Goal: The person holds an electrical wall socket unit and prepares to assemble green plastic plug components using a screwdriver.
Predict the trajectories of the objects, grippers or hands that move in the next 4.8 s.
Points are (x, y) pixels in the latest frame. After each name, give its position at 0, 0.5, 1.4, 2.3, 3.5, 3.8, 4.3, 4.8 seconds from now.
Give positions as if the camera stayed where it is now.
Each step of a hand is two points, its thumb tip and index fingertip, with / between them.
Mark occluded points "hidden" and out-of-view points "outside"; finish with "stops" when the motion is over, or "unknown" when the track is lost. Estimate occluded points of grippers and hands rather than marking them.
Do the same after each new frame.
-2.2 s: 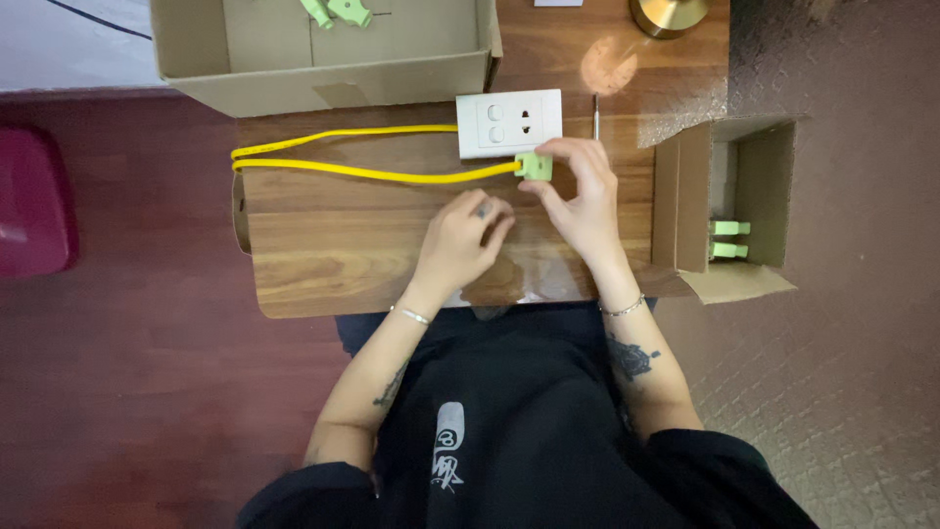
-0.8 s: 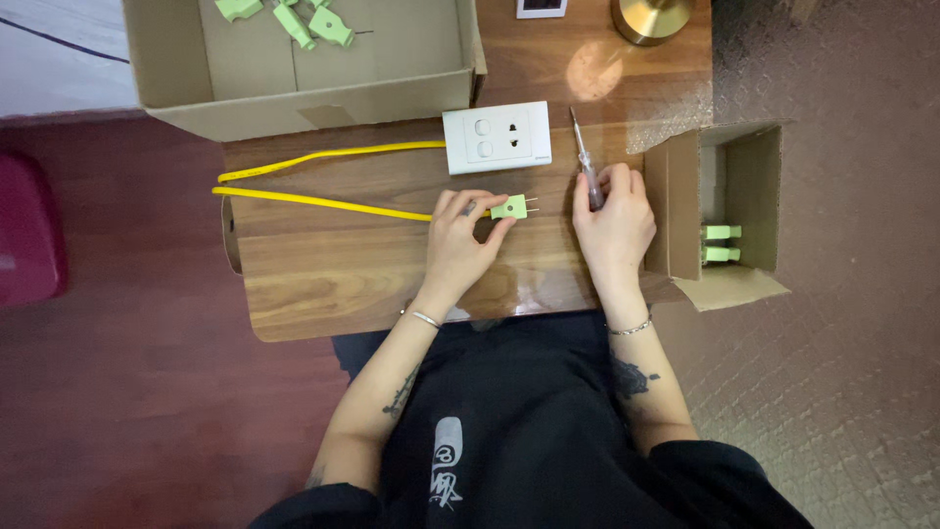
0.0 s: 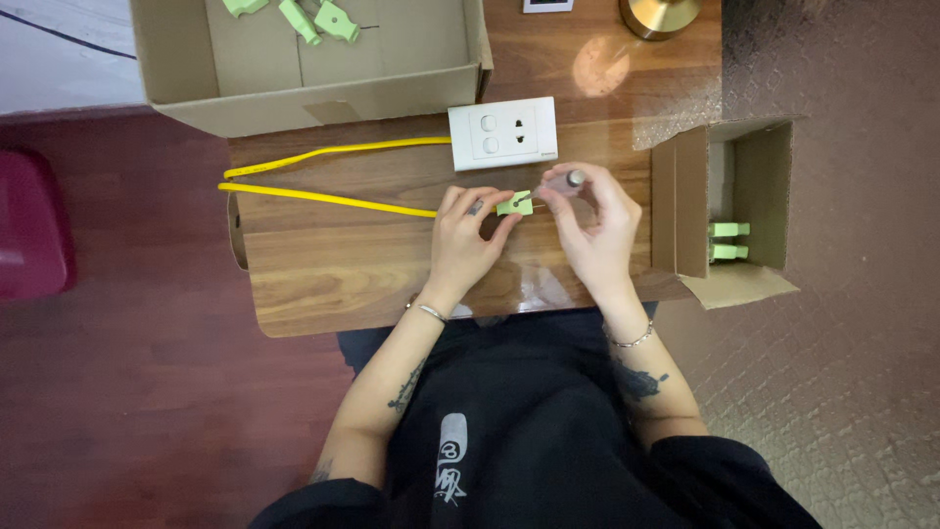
clear-handled screwdriver: (552, 187) (542, 185) (535, 196) (532, 193) (530, 198) (528, 202) (530, 201) (535, 197)
right hand: (540, 187)/(554, 172) (534, 183)/(545, 170) (535, 196)/(518, 182) (515, 212)/(533, 179) (530, 204)/(515, 196) (531, 212)/(514, 176) (510, 215)/(518, 193) (510, 216)/(524, 185)

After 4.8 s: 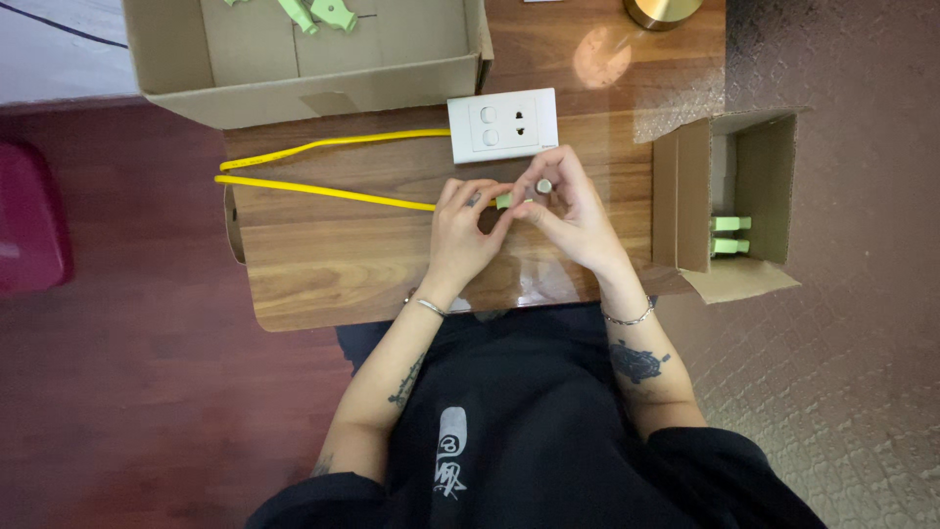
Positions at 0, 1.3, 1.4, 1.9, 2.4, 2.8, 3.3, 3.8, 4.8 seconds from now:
clear-handled screwdriver: (536, 190) (533, 189) (533, 189) (593, 178) (594, 139) stops
left hand: (514, 211)/(510, 189) (518, 208)/(512, 189) (518, 208)/(512, 189) (517, 209)/(511, 189) (519, 211)/(514, 187) (517, 214)/(513, 189) (512, 214)/(511, 187) (509, 232)/(508, 205) (487, 220)/(488, 215)
right hand: (510, 209)/(525, 177) (516, 193)/(520, 176) (516, 195)/(520, 176) (583, 177)/(596, 166) (596, 169)/(599, 165) (586, 170)/(588, 154) (551, 187)/(547, 173) (531, 210)/(530, 197) (520, 224)/(520, 200)

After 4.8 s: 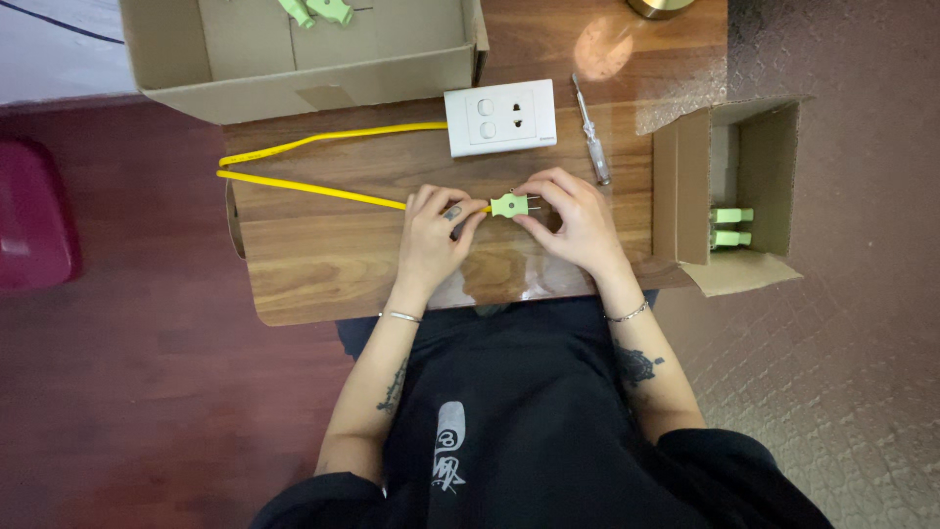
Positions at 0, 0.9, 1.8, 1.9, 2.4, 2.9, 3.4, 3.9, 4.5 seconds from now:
green plug cover half: (510, 204) (532, 171) (520, 183) (520, 183) (537, 171) stops
right hand: (517, 217)/(517, 193) (530, 187)/(540, 157) (538, 188)/(522, 181) (536, 187)/(523, 181) (548, 182)/(538, 172) (540, 194)/(538, 192) (537, 200)/(536, 199) (552, 191)/(550, 192) (552, 190)/(551, 190)

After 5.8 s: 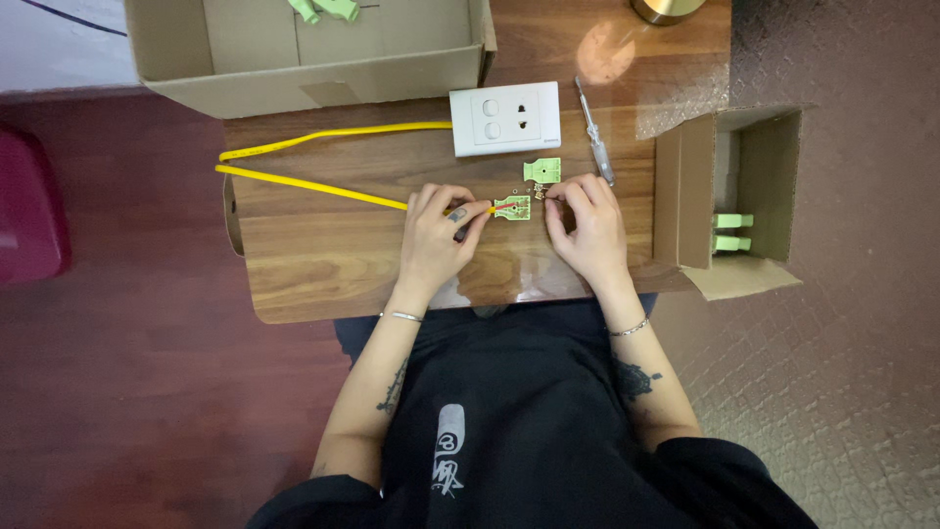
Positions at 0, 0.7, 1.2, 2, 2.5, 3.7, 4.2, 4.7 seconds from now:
metal plug prong: (542, 195) hidden hidden hidden hidden (532, 213) stops
left hand: (486, 213)/(487, 210) (477, 224)/(486, 217) (487, 186)/(494, 185) (474, 181)/(492, 172) (490, 202)/(500, 191) (510, 224)/(511, 197) stops
right hand: (549, 202)/(549, 198) (528, 219)/(529, 198) (530, 220)/(530, 198) (528, 221)/(529, 198) (528, 223)/(529, 198) (537, 216)/(535, 210) (535, 216)/(533, 212) (559, 192)/(558, 189)

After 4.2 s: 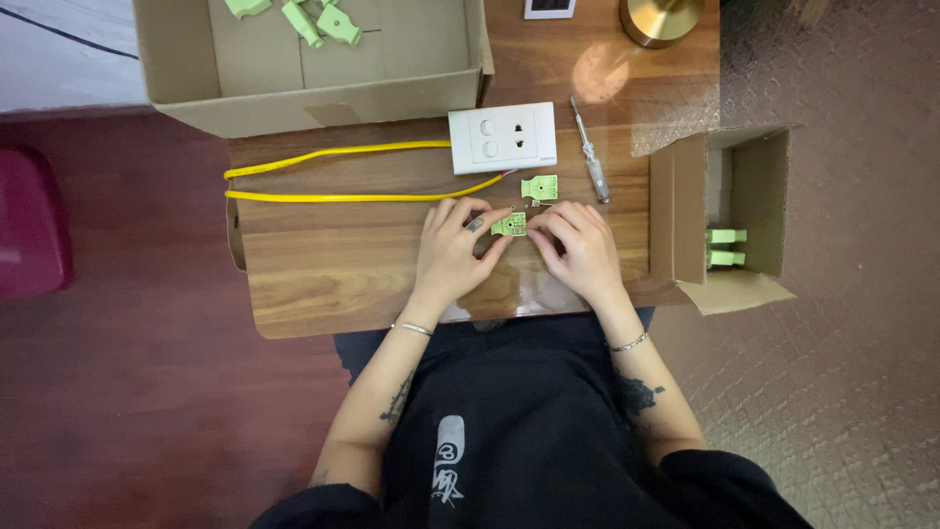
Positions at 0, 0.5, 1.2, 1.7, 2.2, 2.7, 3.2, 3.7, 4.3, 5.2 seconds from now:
green plug cover half: (540, 188) (540, 188) (540, 188) (540, 188) (541, 192) (548, 194) (548, 192) (530, 211) (510, 225) (512, 225)
metal plug prong: (536, 203) (541, 202) (531, 221) (532, 221) (532, 219) (533, 221) (532, 222) hidden hidden hidden
right hand: (532, 232)/(531, 228) (555, 208)/(554, 206) (536, 220)/(537, 220) (550, 208)/(544, 200) (549, 206)/(544, 189) (553, 203)/(555, 184) (548, 207)/(560, 181) (531, 224)/(537, 196) (516, 239)/(515, 214) (521, 236)/(521, 221)

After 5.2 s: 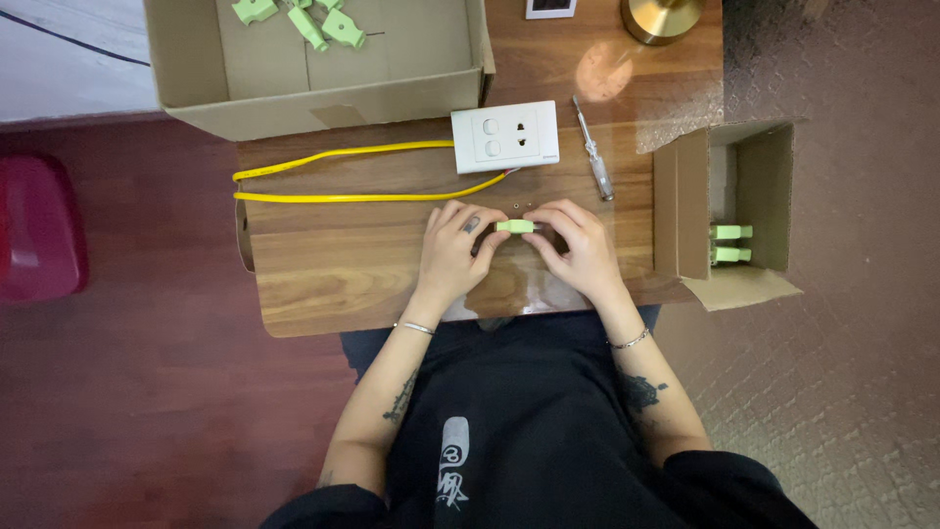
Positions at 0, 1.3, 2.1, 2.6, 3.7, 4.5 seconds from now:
green plug base half: (515, 229) (513, 225) (513, 224) (519, 223) (513, 224) (510, 208)
metal plug prong: hidden (536, 226) (536, 225) (536, 227) (534, 231) (530, 195)
metal plug prong: hidden hidden hidden (535, 217) (533, 220) (525, 188)
tiny metal nut: (515, 204) (492, 214) (490, 209) (516, 221) hidden hidden
left hand: (507, 232)/(506, 222) (487, 219)/(491, 213) (485, 214)/(485, 210) (512, 230)/(514, 223) (504, 241)/(511, 227) (509, 224)/(506, 203)
right hand: (524, 234)/(524, 220) (525, 233)/(524, 212) (524, 232)/(525, 213) (525, 234)/(527, 214) (521, 240)/(523, 213) (546, 209)/(539, 198)

